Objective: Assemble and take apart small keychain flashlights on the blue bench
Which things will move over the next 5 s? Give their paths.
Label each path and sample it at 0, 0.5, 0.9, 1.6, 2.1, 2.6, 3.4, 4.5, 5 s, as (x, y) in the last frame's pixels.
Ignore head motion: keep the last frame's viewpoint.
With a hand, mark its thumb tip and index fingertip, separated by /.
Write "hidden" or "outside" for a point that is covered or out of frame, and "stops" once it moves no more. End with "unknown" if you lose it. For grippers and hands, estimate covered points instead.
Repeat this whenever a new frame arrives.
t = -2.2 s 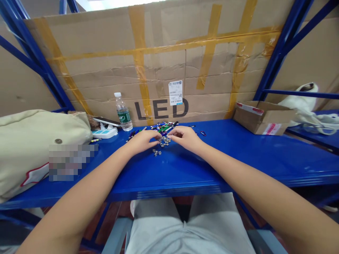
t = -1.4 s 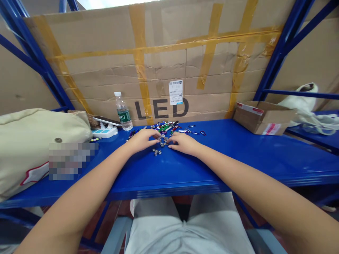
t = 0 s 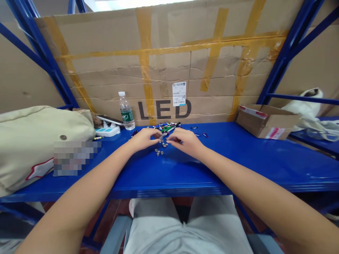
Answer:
silver mini flashlight body: (160, 135) (160, 136) (160, 134) (163, 141) (164, 144) (161, 140) (159, 138) (162, 140) (163, 144)
left hand: (161, 140)/(163, 138) (159, 141)/(161, 138) (160, 136)/(164, 136) (169, 147)/(169, 146) (166, 151)/(168, 150) (165, 144)/(166, 144) (159, 141)/(161, 142) (168, 142)/(167, 141) (168, 148)/(168, 147)
right hand: (169, 141)/(168, 142) (175, 141)/(173, 140) (170, 141)/(171, 143) (172, 146)/(174, 146) (172, 149)/(173, 147) (172, 145)/(171, 146) (168, 148)/(166, 147) (170, 141)/(172, 136) (170, 150)/(164, 143)

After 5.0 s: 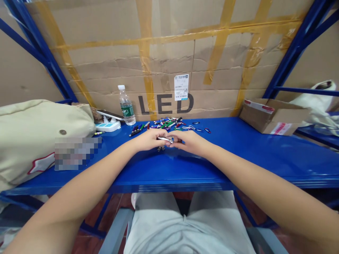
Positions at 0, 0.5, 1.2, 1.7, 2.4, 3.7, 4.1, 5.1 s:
silver mini flashlight body: (164, 139) (169, 135) (166, 133) (170, 136) (170, 135) (170, 138) (171, 137) (170, 133)
silver flashlight end cap with clip: hidden hidden hidden (192, 127) (191, 127) (175, 140) (176, 138) (176, 133)
left hand: (170, 144)/(169, 143) (170, 136)/(172, 135) (170, 135)/(170, 133) (170, 137)/(172, 137) (172, 137)/(170, 136) (172, 137)/(171, 138) (170, 136)/(172, 132) (170, 135)/(167, 133)
right hand: (172, 145)/(165, 139) (173, 130)/(171, 126) (173, 135)/(178, 143) (175, 136)/(179, 144) (193, 129)/(192, 129) (172, 138)/(177, 145) (173, 137)/(176, 141) (177, 133)/(182, 141)

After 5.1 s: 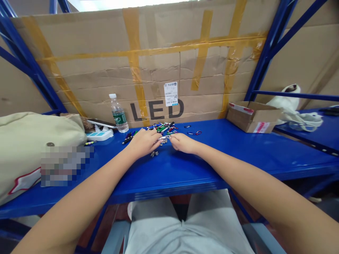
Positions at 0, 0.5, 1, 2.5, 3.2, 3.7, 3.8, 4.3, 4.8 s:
black mini flashlight body: hidden hidden hidden (130, 138) (147, 141) (154, 141) (155, 141) (155, 138) (153, 138)
left hand: (162, 140)/(159, 139) (163, 140)/(160, 139) (163, 141)/(161, 140) (130, 141)/(130, 140) (149, 142)/(151, 138) (157, 146)/(158, 142) (159, 145)/(160, 141) (157, 142)/(160, 137) (156, 142)/(158, 137)
right hand: (170, 138)/(174, 145) (169, 139)/(173, 145) (170, 138)/(174, 144) (173, 141)/(174, 142) (170, 144)/(168, 145) (163, 138)/(164, 139) (163, 139)/(163, 140) (164, 140)/(162, 139) (167, 144)/(164, 143)

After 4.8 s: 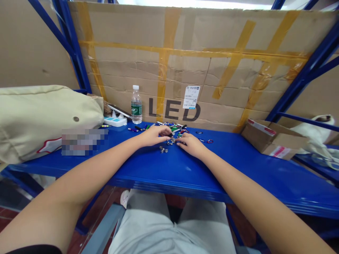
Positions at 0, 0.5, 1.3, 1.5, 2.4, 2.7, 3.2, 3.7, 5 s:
right hand: (178, 143)/(175, 142) (179, 136)/(178, 137) (173, 146)/(171, 144) (176, 145)/(174, 146) (180, 142)/(179, 143) (175, 144)/(175, 144) (176, 144)/(175, 145) (181, 147)/(179, 147) (178, 139)/(179, 136)

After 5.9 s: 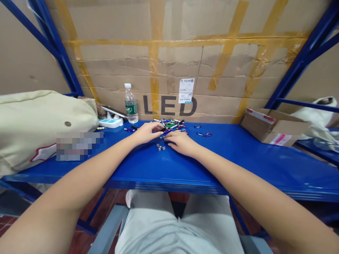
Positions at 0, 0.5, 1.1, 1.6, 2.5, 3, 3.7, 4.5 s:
black mini flashlight body: (160, 131) (164, 136) (166, 139) (165, 138) (166, 132) (171, 134) stops
left hand: (163, 133)/(164, 129) (164, 139)/(168, 135) (167, 142)/(171, 141) (169, 141)/(170, 144) (169, 132)/(172, 132) (173, 134)/(175, 134) stops
right hand: (169, 143)/(164, 142) (174, 138)/(173, 135) (174, 144)/(168, 134) (173, 146)/(163, 133) (178, 133)/(178, 137) (178, 131)/(182, 138) (178, 127)/(182, 140) (179, 125)/(183, 140)

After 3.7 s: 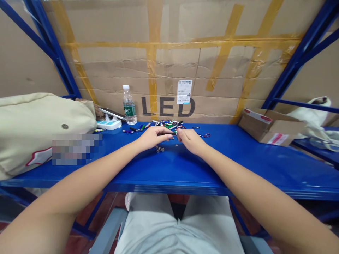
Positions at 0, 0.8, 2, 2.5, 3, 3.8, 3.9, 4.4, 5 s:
left hand: (172, 137)/(174, 134) (173, 138)/(174, 135) (174, 142)/(170, 139) (174, 140)/(175, 142) (173, 132)/(169, 140) (174, 137)/(176, 134) (174, 137)/(176, 134) (172, 137)/(177, 136) (173, 138)/(178, 138)

